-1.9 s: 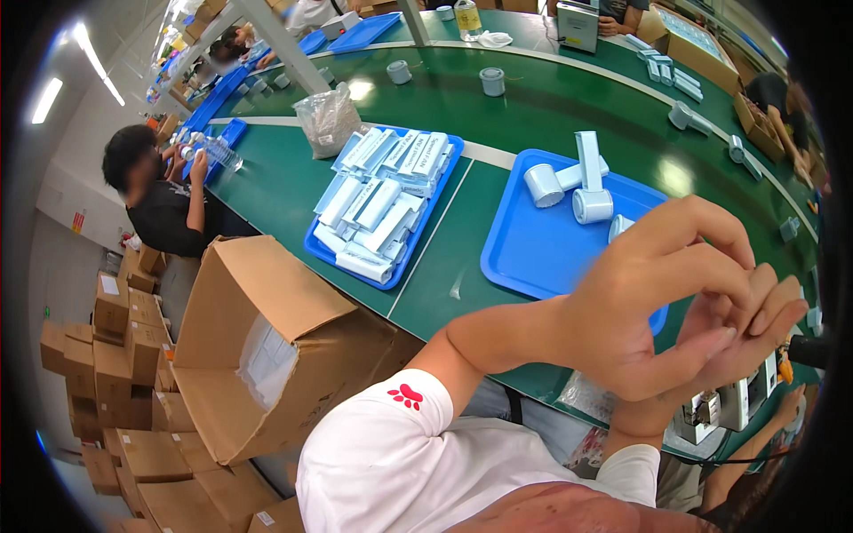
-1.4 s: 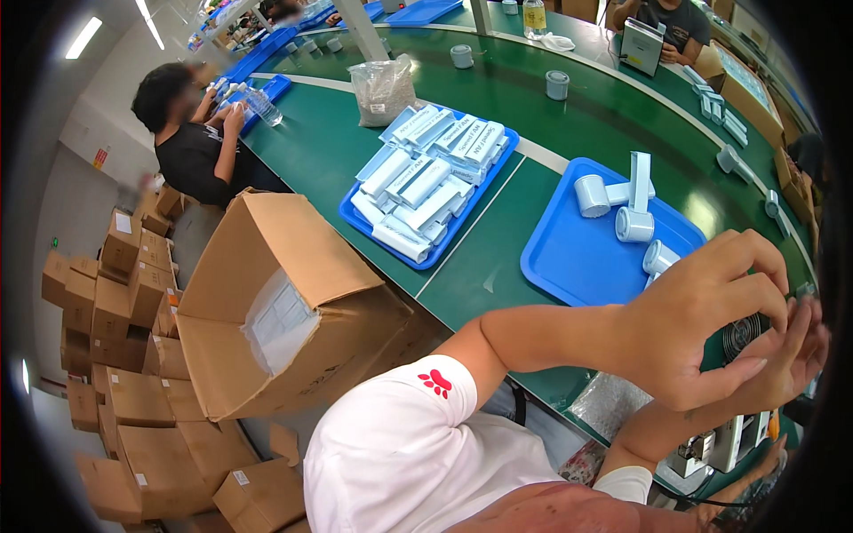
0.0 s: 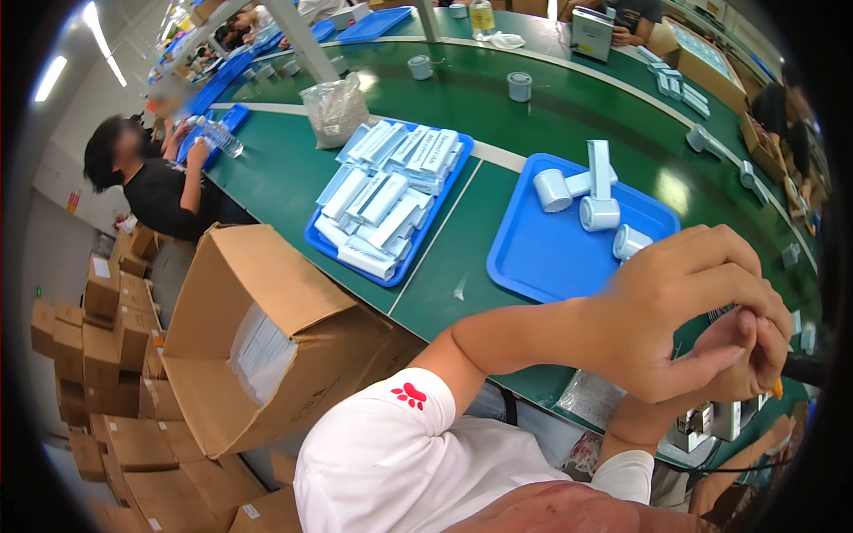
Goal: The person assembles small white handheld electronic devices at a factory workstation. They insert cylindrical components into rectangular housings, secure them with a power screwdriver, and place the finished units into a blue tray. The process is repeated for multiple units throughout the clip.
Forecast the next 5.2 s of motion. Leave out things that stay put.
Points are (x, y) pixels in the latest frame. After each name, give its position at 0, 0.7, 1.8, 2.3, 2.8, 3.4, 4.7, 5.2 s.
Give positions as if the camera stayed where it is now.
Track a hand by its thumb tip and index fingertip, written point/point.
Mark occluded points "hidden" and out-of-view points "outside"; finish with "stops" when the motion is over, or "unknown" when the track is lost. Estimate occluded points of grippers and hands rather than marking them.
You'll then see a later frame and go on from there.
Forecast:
left hand: (722, 353)/(759, 314) (658, 491)/(689, 474) (439, 532)/outside (519, 531)/outside outside (446, 524)/outside (731, 343)/(742, 358) (733, 337)/(738, 355)
right hand: (743, 327)/(759, 325) (736, 381)/(766, 356) (639, 330)/(654, 327) (691, 506)/(707, 487) (706, 499)/(733, 460) (699, 492)/(724, 461) (647, 394)/(670, 388) (655, 398)/(678, 397)

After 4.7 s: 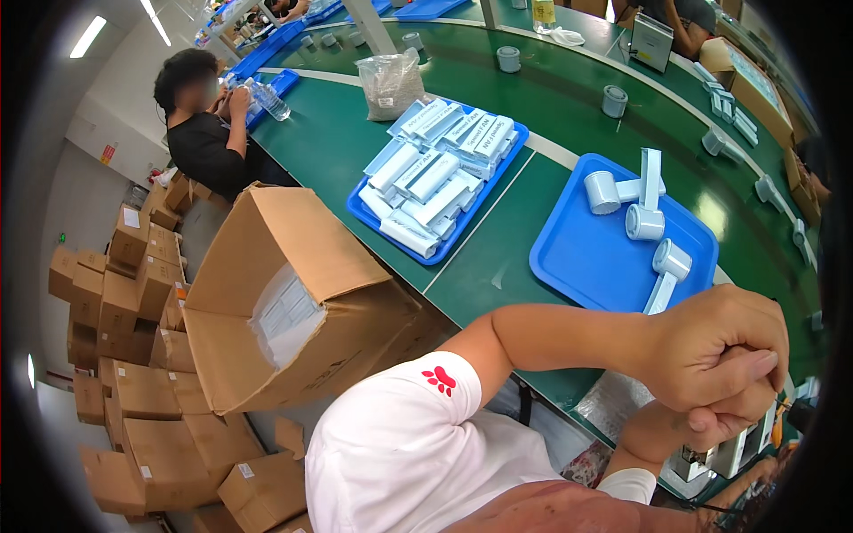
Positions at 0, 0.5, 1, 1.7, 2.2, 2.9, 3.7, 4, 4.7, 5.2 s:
light blue cylindrical fan head: (508, 60) (508, 60) (508, 60) (508, 60) (508, 60) (508, 60) (536, 61) (536, 61) (536, 65) (357, 147)
left hand: (757, 371)/(762, 389) (759, 366)/(759, 386) (759, 363)/(762, 384) (757, 369)/(761, 386) (757, 372)/(761, 389) (761, 364)/(762, 385) (549, 84)/(541, 71) (556, 84)/(536, 59) (489, 44)/(501, 16) (506, 75)/(524, 59)
right hand: (669, 411)/(691, 409) (674, 416)/(695, 419) (680, 408)/(697, 410) (691, 398)/(702, 398) (701, 388)/(707, 385) (728, 395)/(726, 386) (743, 339)/(759, 320) (731, 307)/(746, 286) (614, 275)/(617, 243) (480, 214)/(459, 194)

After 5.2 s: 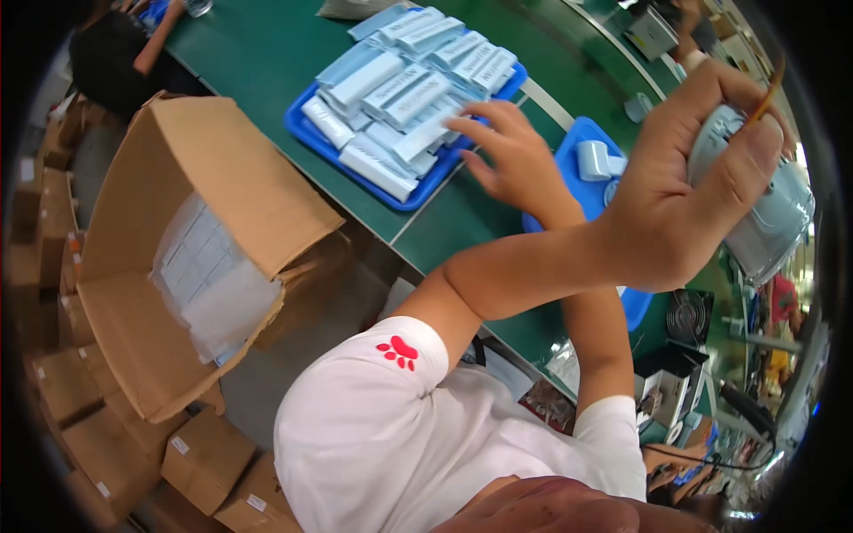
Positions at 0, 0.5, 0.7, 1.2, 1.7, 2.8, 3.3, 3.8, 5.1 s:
light blue cylindrical fan head: (753, 197) (503, 65) (577, 106) (709, 292) (707, 307) (694, 261) (690, 242) (687, 227) (664, 221)
light blue rectangular handle housing: hidden hidden (678, 202) (759, 318) (770, 303) (765, 307) (769, 324) (757, 329) (754, 335)
left hand: (774, 158)/(775, 143) outside (698, 71)/(750, 114) (742, 304)/(737, 302) (742, 327)/(735, 321) (715, 336)/(750, 284) (723, 309)/(756, 271) (725, 305)/(770, 261) (724, 298)/(758, 278)
right hand: (472, 155)/(455, 127) (486, 142)/(476, 116) (690, 202)/(689, 151) (769, 349)/(783, 317) (769, 333)/(783, 319) (741, 321)/(749, 329) (753, 317)/(782, 341) (750, 327)/(790, 331) (745, 332)/(779, 338)

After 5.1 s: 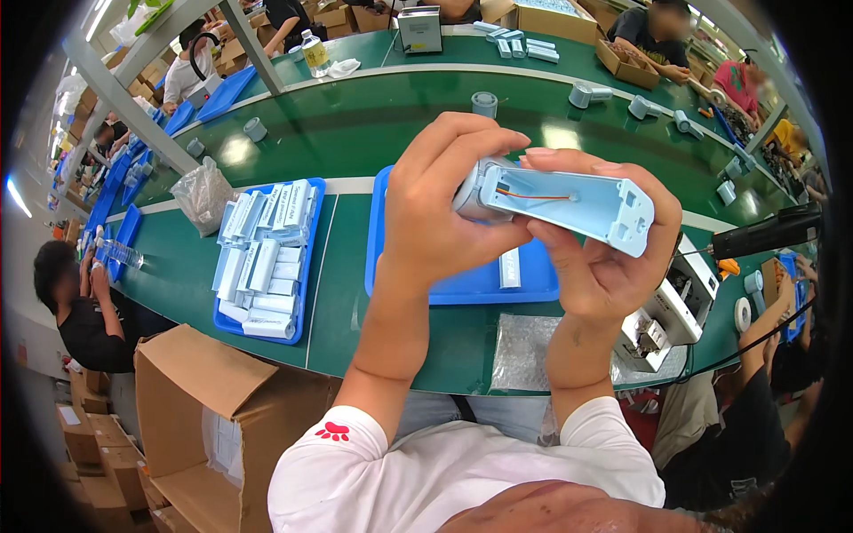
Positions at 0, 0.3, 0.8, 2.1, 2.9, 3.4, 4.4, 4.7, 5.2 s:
light blue cylindrical fan head: (477, 191) (478, 194) (500, 166) (506, 181) (506, 181) (506, 181) hidden hidden hidden
light blue rectangular handle housing: (570, 203) (560, 204) (577, 162) (505, 136) stops
light blue cylindrical fan head: (484, 104) (484, 104) hidden (517, 111) (359, 82) (243, 186) (473, 192) (526, 235) (515, 225)
light blue rectangular handle housing: hidden hidden hidden (265, 322) (265, 322) (255, 330) (659, 132) (661, 132) (633, 131)
left hand: (533, 203)/(522, 145) (532, 209)/(514, 159) (548, 211)/(537, 117) (243, 182)/(250, 147) (255, 119)/(285, 93) (186, 201)/(270, 104) (516, 191)/(479, 124) (569, 264)/(555, 173) (552, 255)/(543, 152)
right hand: (530, 223)/(606, 158) (513, 227)/(590, 163) (546, 184)/(603, 116) (508, 111)/(517, 90) (361, 105)/(359, 78) (279, 336)/(249, 316) (687, 148)/(678, 114) (694, 152)/(679, 108) (664, 141)/(654, 99)

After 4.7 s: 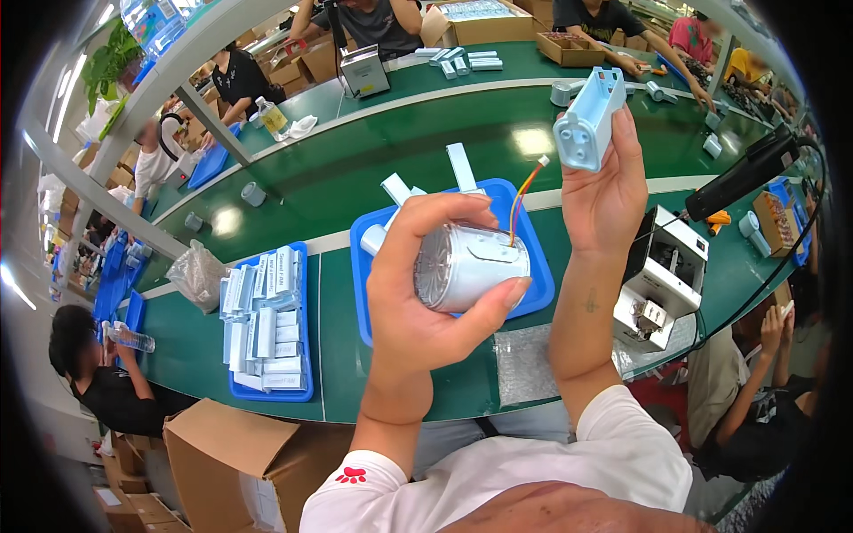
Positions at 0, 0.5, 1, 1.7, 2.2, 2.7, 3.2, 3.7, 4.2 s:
light blue cylindrical fan head: (471, 266) (463, 259) (439, 239) (430, 202) (420, 206) (420, 204) (423, 209) (410, 223) (412, 217)
light blue rectangular handle housing: (590, 117) (558, 128) (535, 154) (541, 150) (538, 165) (530, 182) (528, 188) (511, 220) (507, 200)
left hand: (516, 283)/(476, 204) (498, 279)/(463, 185) (486, 263)/(428, 170) (476, 234)/(392, 137) (491, 238)/(390, 143) (489, 222)/(395, 148) (485, 224)/(418, 158) (469, 218)/(407, 163) (457, 212)/(410, 159)
right hand: (630, 125)/(604, 84) (591, 127)/(575, 85) (538, 170)/(588, 77) (493, 187)/(534, 106) (480, 212)/(519, 132) (465, 230)/(512, 149) (457, 237)/(513, 154) (432, 244)/(460, 197) (435, 239)/(488, 163)

